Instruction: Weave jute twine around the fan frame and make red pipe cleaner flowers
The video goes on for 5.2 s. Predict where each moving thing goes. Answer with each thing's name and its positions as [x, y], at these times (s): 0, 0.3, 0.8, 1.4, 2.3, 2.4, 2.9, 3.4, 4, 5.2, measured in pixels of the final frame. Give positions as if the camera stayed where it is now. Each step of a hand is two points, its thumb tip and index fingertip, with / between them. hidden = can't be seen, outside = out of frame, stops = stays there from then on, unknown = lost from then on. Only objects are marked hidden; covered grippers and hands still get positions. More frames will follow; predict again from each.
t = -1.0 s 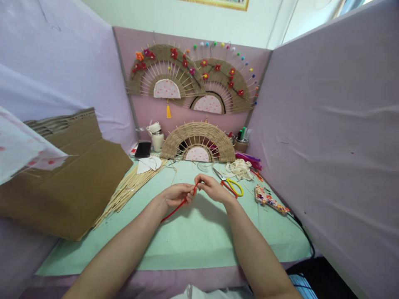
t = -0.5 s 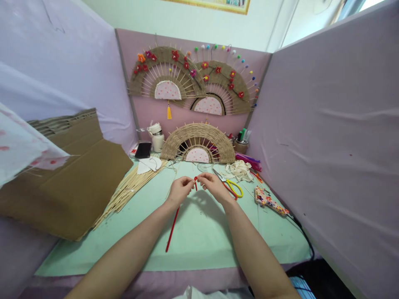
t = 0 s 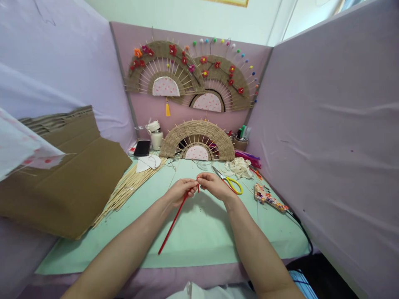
red pipe cleaner: [181, 206] [179, 202] [179, 202] [180, 198] [186, 178] [185, 178] [196, 178] [190, 175] [191, 179] [188, 198]
left hand: [200, 183]/[198, 187] [195, 177]/[195, 179] [194, 177]/[193, 178] [195, 178]/[194, 174] [200, 186]/[198, 191] [199, 189]/[196, 193] [195, 180]/[195, 187] [192, 173]/[191, 173] [193, 179]/[191, 183] [196, 178]/[197, 180]

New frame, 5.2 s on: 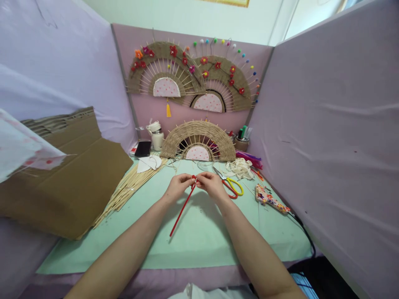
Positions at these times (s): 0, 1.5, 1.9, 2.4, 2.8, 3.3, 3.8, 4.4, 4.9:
red pipe cleaner: [188, 199] [185, 201] [185, 200] [174, 202] [176, 198] [178, 197] [197, 181] [183, 193] [199, 182]
right hand: [197, 176]/[196, 177] [194, 182]/[193, 185] [196, 181]/[195, 183] [197, 180]/[197, 183] [199, 177]/[198, 177] [197, 177]/[196, 180] [197, 181]/[201, 184] [197, 179]/[195, 181] [199, 181]/[201, 185]

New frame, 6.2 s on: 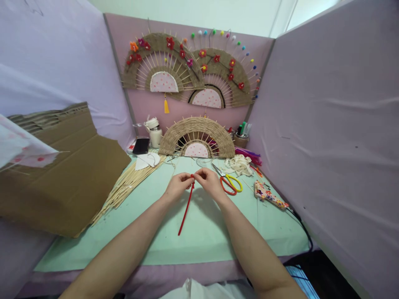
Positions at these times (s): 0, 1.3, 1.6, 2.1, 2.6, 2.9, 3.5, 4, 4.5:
red pipe cleaner: [190, 197] [189, 175] [191, 179] [191, 180] [193, 194] [189, 192] [180, 187] [187, 181] [195, 179]
left hand: [195, 179]/[195, 180] [190, 173]/[189, 175] [192, 178]/[190, 181] [189, 180]/[190, 184] [193, 183]/[193, 185] [194, 179]/[194, 181] [193, 176]/[191, 180] [194, 176]/[192, 180] [195, 179]/[195, 184]

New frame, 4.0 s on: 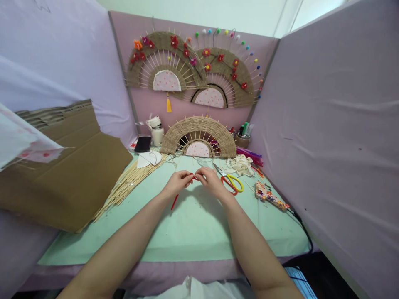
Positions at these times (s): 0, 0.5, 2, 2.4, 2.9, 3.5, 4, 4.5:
red pipe cleaner: [189, 180] [196, 178] [195, 181] [196, 185] [189, 186] [189, 185] [190, 187] [189, 183]
left hand: [196, 175]/[194, 179] [196, 178]/[196, 183] [198, 180]/[197, 183] [195, 186]/[197, 189] [199, 179]/[197, 182] [197, 176]/[196, 179] [193, 175]/[196, 177] [193, 172]/[190, 173]
right hand: [196, 175]/[196, 178] [198, 177]/[199, 181] [201, 179]/[200, 184] [199, 183]/[199, 188] [201, 172]/[199, 178] [200, 170]/[198, 175] [197, 176]/[199, 181] [195, 174]/[198, 177]

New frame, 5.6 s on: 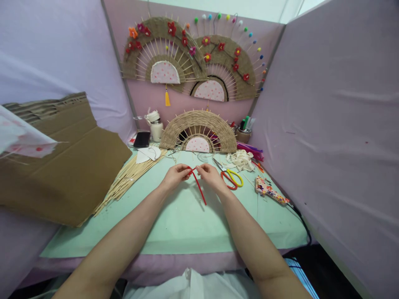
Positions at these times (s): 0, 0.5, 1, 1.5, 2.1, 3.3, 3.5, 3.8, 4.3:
right hand: [196, 168]/[196, 173] [194, 172]/[196, 171] [202, 161]/[198, 164] [198, 167]/[199, 169] [199, 165]/[197, 168] [196, 170]/[192, 170] [194, 173]/[190, 172] [192, 175]/[190, 174] [195, 167]/[198, 167]

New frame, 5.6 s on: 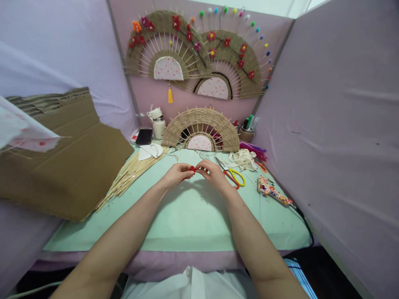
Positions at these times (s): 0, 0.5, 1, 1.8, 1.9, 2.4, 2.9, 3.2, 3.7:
left hand: [196, 173]/[196, 173] [196, 171]/[194, 171] [197, 174]/[201, 174] [199, 169]/[197, 169] [198, 170]/[197, 169] [198, 173]/[196, 172] [191, 165]/[195, 167] [192, 165]/[193, 164] [200, 172]/[196, 172]
right hand: [197, 170]/[196, 171] [197, 169]/[197, 171] [199, 173]/[201, 175] [199, 169]/[199, 172] [200, 169]/[200, 172] [199, 171]/[199, 173] [205, 161]/[202, 167] [196, 167]/[197, 174] [198, 168]/[198, 172]

